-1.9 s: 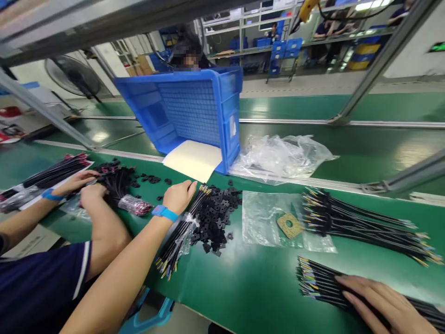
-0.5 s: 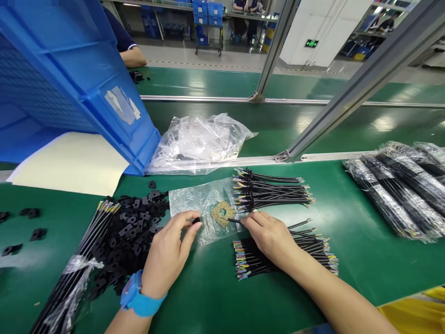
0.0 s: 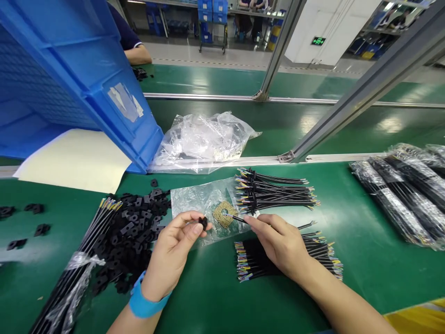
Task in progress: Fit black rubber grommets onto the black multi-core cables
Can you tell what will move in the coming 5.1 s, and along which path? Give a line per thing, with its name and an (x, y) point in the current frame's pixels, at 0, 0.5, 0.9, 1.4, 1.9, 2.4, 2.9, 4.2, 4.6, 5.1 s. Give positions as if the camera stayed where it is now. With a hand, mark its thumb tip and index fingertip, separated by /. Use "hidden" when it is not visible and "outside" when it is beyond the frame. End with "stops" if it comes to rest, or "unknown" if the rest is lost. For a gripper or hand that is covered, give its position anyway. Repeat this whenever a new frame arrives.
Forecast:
black multi-core cable: (274, 229) (269, 235) (270, 238) (273, 238) (271, 243) (268, 248) (265, 252) hidden hidden hidden
black rubber grommet: (203, 223) (215, 232) (217, 233) (229, 246) (238, 257) (239, 262) (236, 266) hidden hidden hidden
black rubber grommet: hidden hidden hidden hidden hidden hidden hidden hidden (147, 216) (158, 210)
left hand: (205, 221)/(202, 219) (216, 232)/(214, 225) (217, 235)/(217, 226) (229, 248)/(229, 239) (234, 259)/(239, 254) (236, 265)/(236, 231) (242, 271)/(242, 258) (166, 208)/(169, 200) (156, 208)/(157, 210) (158, 212)/(158, 203)
right hand: (258, 225)/(246, 219) (262, 241)/(245, 232) (266, 246)/(245, 240) (261, 254)/(248, 248) (251, 260)/(245, 257) (248, 264)/(241, 262) (246, 268)/(238, 262) (263, 239)/(258, 238) (263, 240)/(262, 240) (251, 225)/(242, 226)

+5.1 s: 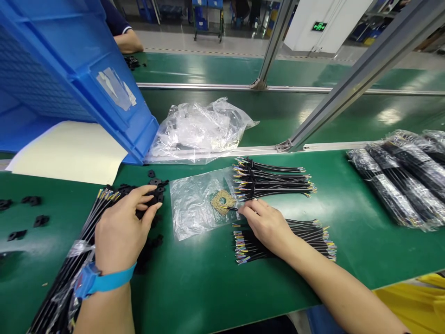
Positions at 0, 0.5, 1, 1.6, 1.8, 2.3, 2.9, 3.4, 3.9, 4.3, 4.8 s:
black multi-core cable: (270, 217) (268, 218) (269, 226) (266, 227) (270, 230) (267, 237) (263, 239) (281, 218) (279, 185) hidden hidden
black rubber grommet: (156, 199) (162, 203) (202, 217) (211, 223) (220, 230) (228, 241) (233, 245) (249, 212) (253, 185) hidden hidden
black multi-core cable: hidden hidden hidden hidden hidden hidden hidden hidden hidden (275, 226) (266, 215)
left hand: (155, 201)/(155, 193) (166, 206)/(161, 201) (205, 220)/(201, 210) (213, 229)/(212, 219) (219, 235)/(220, 225) (230, 244)/(233, 238) (231, 247)/(235, 237) (205, 227)/(200, 214) (162, 211)/(166, 199) (171, 212)/(172, 205) (196, 219)/(194, 215)
right hand: (248, 212)/(240, 213) (253, 212)/(241, 208) (257, 227)/(242, 221) (258, 234)/(238, 227) (256, 239)/(239, 231) (243, 241)/(239, 238) (238, 243)/(236, 243) (259, 213)/(253, 210) (269, 189)/(261, 183) (253, 223)/(254, 226) (247, 213)/(239, 211)

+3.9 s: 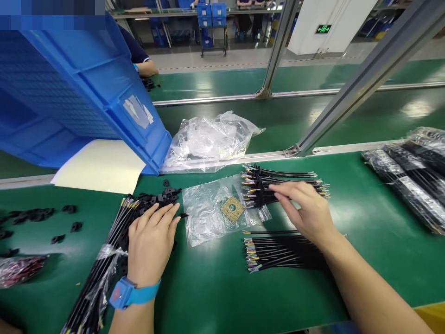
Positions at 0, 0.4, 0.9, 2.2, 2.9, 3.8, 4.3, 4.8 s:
black multi-core cable: hidden (286, 232) (276, 222) (267, 238) (270, 244) (267, 254) (269, 252) (286, 179)
black rubber grommet: hidden hidden (202, 224) (213, 235) (223, 244) (236, 259) (239, 257) (266, 176)
left hand: (176, 217)/(179, 206) (183, 219)/(185, 212) (207, 225)/(205, 222) (218, 236)/(212, 230) (228, 250)/(224, 240) (237, 259)/(237, 259) (235, 266)/(230, 241) (210, 237)/(210, 231)
right hand: (277, 195)/(268, 189) (264, 230)/(264, 232) (256, 219)/(248, 217) (259, 243)/(240, 235) (260, 251)/(242, 242) (242, 259)/(240, 260) (246, 255)/(242, 251) (283, 182)/(270, 178)

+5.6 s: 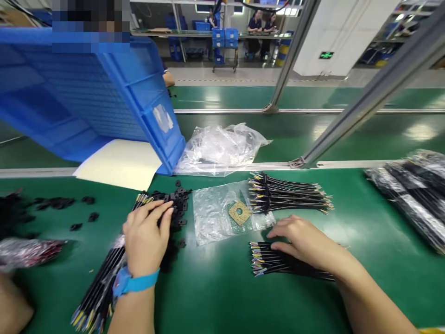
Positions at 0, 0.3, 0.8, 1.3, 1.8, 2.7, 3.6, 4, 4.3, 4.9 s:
black multi-core cable: hidden hidden (288, 228) (282, 230) (281, 232) (276, 239) (272, 250) (274, 254) (272, 255) (269, 260)
black rubber grommet: hidden hidden (176, 217) (197, 214) (214, 220) (223, 230) (237, 254) (236, 257) (236, 259) (241, 265)
left hand: (169, 209)/(170, 203) (177, 215)/(178, 211) (185, 214)/(183, 210) (198, 219)/(195, 207) (215, 223)/(214, 213) (226, 230)/(225, 224) (243, 261)/(245, 246) (244, 264)/(244, 250) (248, 270)/(244, 255) (250, 280)/(248, 259)
right hand: (273, 241)/(268, 239) (274, 244)/(273, 247) (266, 226)/(262, 227) (262, 225)/(250, 222) (263, 225)/(250, 219) (266, 249)/(247, 235) (253, 253)/(248, 252) (250, 257)/(247, 258) (249, 260)/(246, 256) (249, 265)/(245, 264)

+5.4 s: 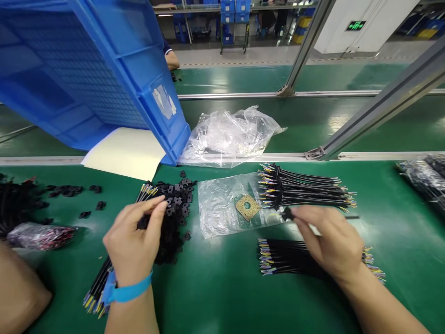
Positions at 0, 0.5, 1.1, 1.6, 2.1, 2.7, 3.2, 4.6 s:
black multi-core cable: (313, 216) (329, 186) (309, 196) hidden hidden hidden hidden hidden
black rubber grommet: (286, 214) (306, 181) (281, 194) hidden hidden hidden hidden hidden
black multi-core cable: hidden hidden hidden hidden (298, 225) (294, 229) (294, 231) (294, 248)
black rubber grommet: hidden hidden (209, 224) (204, 222) (203, 221) (210, 220) (221, 223) (236, 242)
left hand: (168, 206)/(168, 197) (186, 234)/(184, 234) (206, 234)/(206, 225) (207, 226)/(208, 219) (207, 225)/(203, 219) (212, 226)/(207, 218) (224, 228)/(218, 220) (238, 246)/(234, 237)
right hand: (298, 217)/(291, 214) (323, 185)/(311, 179) (290, 197)/(285, 196) (286, 242)/(284, 245) (270, 218)/(266, 219) (270, 219)/(261, 216) (272, 225)/(263, 220) (277, 253)/(261, 242)

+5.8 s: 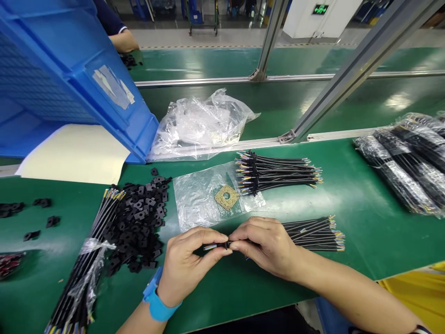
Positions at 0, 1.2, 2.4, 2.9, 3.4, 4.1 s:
black multi-core cable: (259, 238) (280, 181) hidden hidden hidden hidden
black rubber grommet: (227, 244) (257, 182) hidden hidden hidden hidden
black multi-core cable: hidden hidden (288, 245) (285, 245) (275, 208) (263, 213)
black rubber grommet: hidden (170, 208) (164, 204) (172, 206) (177, 208) (197, 215)
left hand: (231, 246)/(229, 244) (165, 209)/(163, 206) (169, 207)/(162, 198) (175, 213)/(169, 196) (181, 214)/(177, 199) (197, 219)/(199, 206)
right hand: (231, 245)/(232, 245) (265, 180)/(261, 179) (270, 248)/(268, 250) (268, 247)/(265, 249) (246, 208)/(234, 208) (249, 212)/(235, 209)

